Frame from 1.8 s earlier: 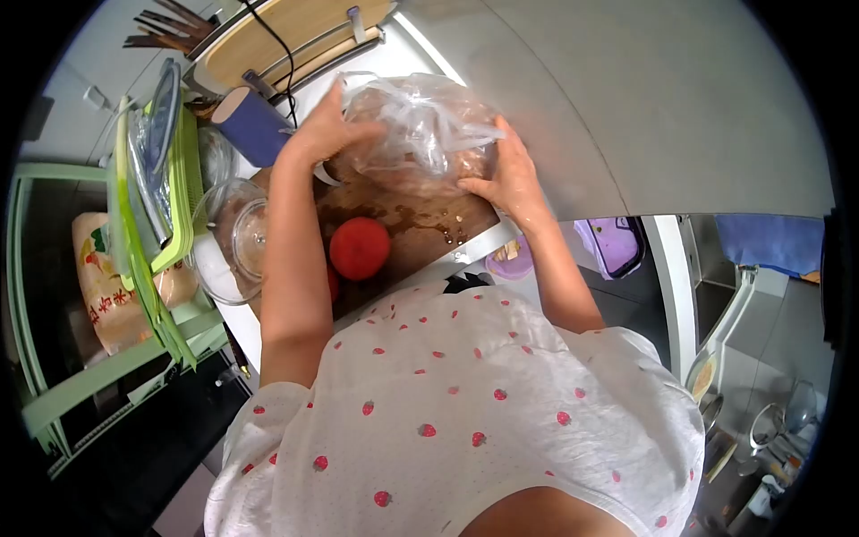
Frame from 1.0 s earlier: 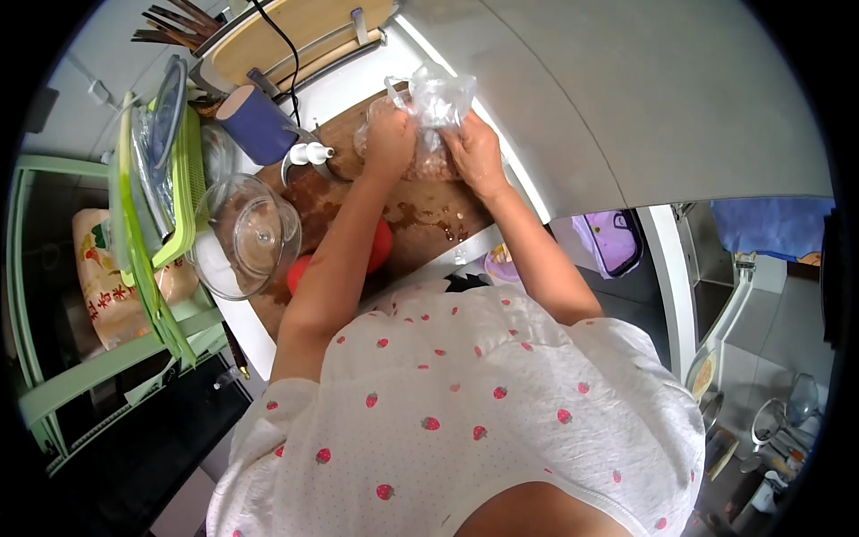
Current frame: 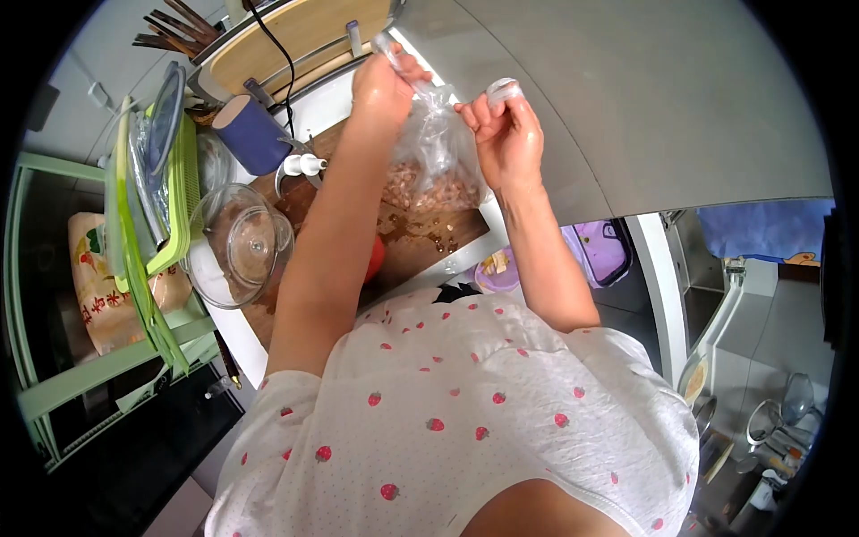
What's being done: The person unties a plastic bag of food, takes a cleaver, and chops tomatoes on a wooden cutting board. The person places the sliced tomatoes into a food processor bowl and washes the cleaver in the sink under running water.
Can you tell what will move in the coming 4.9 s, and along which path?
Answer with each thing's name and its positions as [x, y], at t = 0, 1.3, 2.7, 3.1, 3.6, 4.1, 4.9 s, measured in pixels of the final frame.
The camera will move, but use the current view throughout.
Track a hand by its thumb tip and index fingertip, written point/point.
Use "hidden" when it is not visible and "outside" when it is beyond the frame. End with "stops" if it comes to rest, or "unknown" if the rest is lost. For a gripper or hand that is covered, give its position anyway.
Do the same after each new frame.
clear plastic bag of peanuts: [432, 161] [409, 165] [422, 171] [415, 164] [416, 167] [417, 170] [409, 166]
left hand: [390, 45]/[400, 49] [358, 64]/[377, 64] [428, 125]/[430, 112] [422, 115]/[423, 115] [416, 112]/[419, 105] [413, 101]/[414, 93] [365, 102]/[365, 76]
right hand: [508, 90]/[500, 110] [481, 151]/[464, 128] [437, 120]/[433, 118] [442, 109]/[452, 100] [433, 114]/[453, 115] [467, 109]/[451, 123] [437, 135]/[464, 102]

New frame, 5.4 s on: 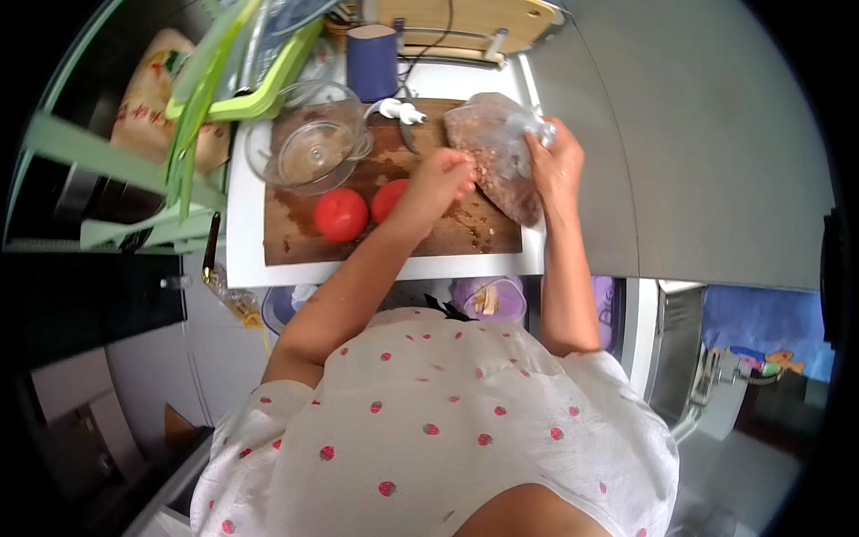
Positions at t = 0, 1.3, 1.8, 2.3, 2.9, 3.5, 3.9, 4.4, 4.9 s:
clear plastic bag of peanuts: [498, 156] [177, 496] [132, 487] [98, 460] [59, 415] [31, 363] hidden hidden hidden
left hand: [471, 165]/[473, 162] [185, 497]/[174, 467] [142, 495]/[134, 469] [113, 468]/[106, 445] [64, 425]/[64, 409] [35, 369]/[37, 367] [22, 327]/[24, 322] unknown
right hand: [528, 133]/[536, 123] [152, 502]/[148, 494] [116, 490]/[114, 486] [81, 456]/[81, 455] [47, 405]/[46, 400] unknown

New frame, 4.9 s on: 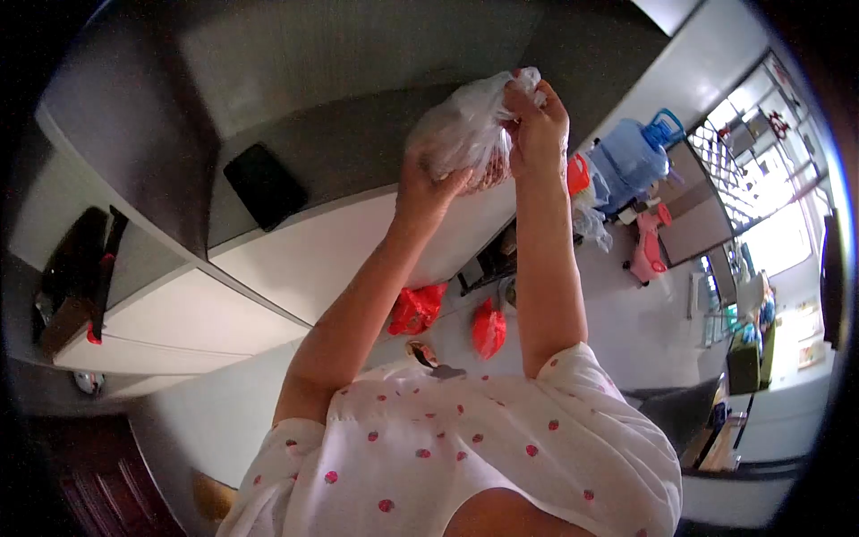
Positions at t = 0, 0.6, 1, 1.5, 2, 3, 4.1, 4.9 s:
clear plastic bag of peanuts: [466, 134] [460, 114] [469, 142] hidden hidden hidden hidden hidden
left hand: [470, 169]/[432, 132] [465, 147]/[431, 113] [385, 153]/[376, 152] outside unknown
right hand: [507, 87]/[510, 77] [477, 94]/[485, 79] [428, 93]/[424, 79] outside unknown

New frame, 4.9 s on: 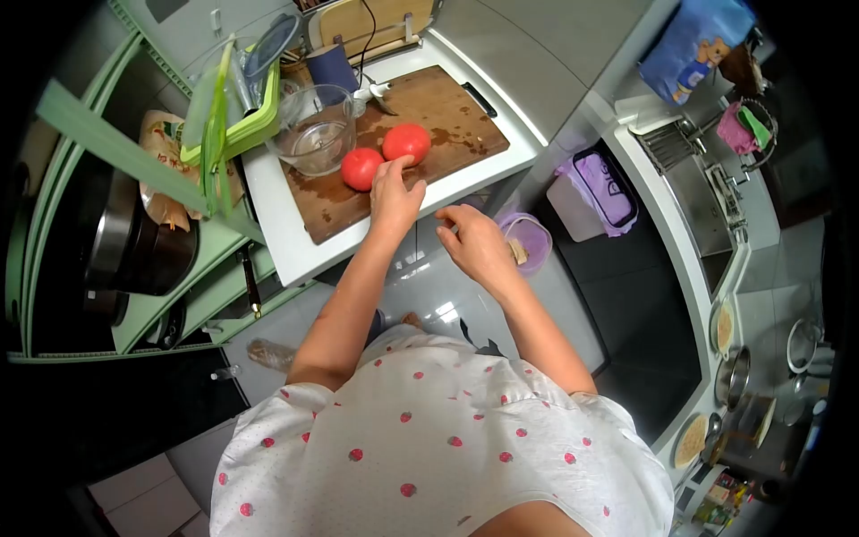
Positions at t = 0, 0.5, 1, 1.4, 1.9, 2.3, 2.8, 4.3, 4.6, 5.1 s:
large red tomato: [407, 144] [410, 140] [418, 137] [423, 130] [416, 135] stops
left hand: [420, 183]/[408, 159] [422, 152]/[394, 121] [428, 148]/[408, 113] [432, 131]/[417, 112] [391, 26]/[389, 11] outside outside outside outside outside
right hand: [444, 230]/[443, 217] [447, 157]/[446, 146] [438, 134]/[441, 131] [431, 124]/[442, 124] [391, 19]/[395, 19] outside outside outside outside outside

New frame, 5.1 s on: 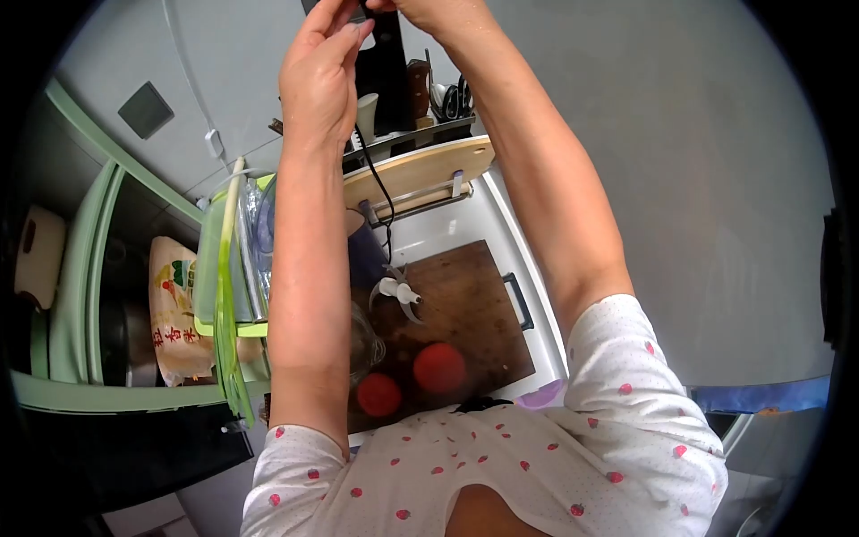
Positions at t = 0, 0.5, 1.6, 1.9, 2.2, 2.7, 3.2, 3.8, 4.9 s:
large red tomato: [439, 368] [439, 368] [439, 368] [439, 368] [439, 368] [442, 365] [474, 363] [471, 354] [470, 354]
black cleaver: [385, 74] [453, 90] [493, 345] [479, 350] [483, 339] [509, 341] [514, 337] [512, 360] [493, 349]
left hand: [365, 15]/outside [421, 21]/outside [493, 405]/[517, 394] [478, 426]/[500, 417] [448, 419]/[462, 407] [454, 384]/[426, 352] [480, 388]/[460, 350] [474, 371]/[453, 344] [474, 368]/[453, 344]
right hand: outside outside [546, 400]/[528, 390] [502, 383]/[486, 387] [492, 382]/[485, 383] [513, 399]/[520, 380] [519, 381]/[520, 382] [526, 418]/[531, 411] [512, 408]/[520, 401]

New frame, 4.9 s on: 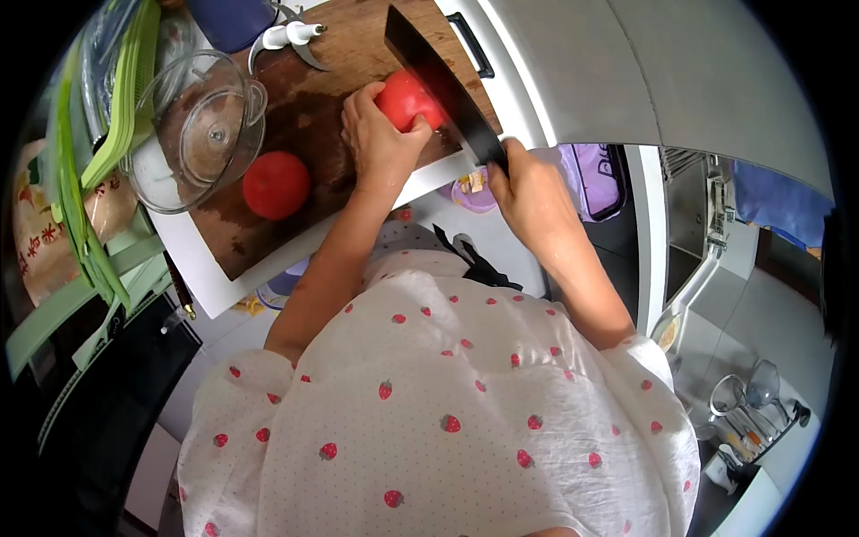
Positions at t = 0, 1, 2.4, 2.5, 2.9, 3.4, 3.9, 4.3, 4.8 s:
large red tomato: [408, 102] [432, 106] [394, 109] [392, 105] [380, 115] stops
black cleaver: [444, 91] [437, 91] [453, 111] [455, 110] [457, 124] [446, 134] [431, 127] [419, 122] [468, 124]
left hand: [416, 119]/[379, 87] [424, 123]/[404, 84] [392, 132]/[366, 94] [394, 128]/[361, 87] [386, 127]/[349, 108] [401, 129]/[351, 110] [393, 127]/[355, 109] [394, 129]/[355, 111] [381, 128]/[353, 104]
right hand: [492, 167]/[502, 157] [472, 152]/[481, 148] [487, 179]/[477, 161] [487, 178]/[479, 162] [507, 204]/[499, 179] [509, 215]/[499, 185] [495, 206]/[485, 178] [486, 194]/[474, 168] [517, 195]/[511, 188]

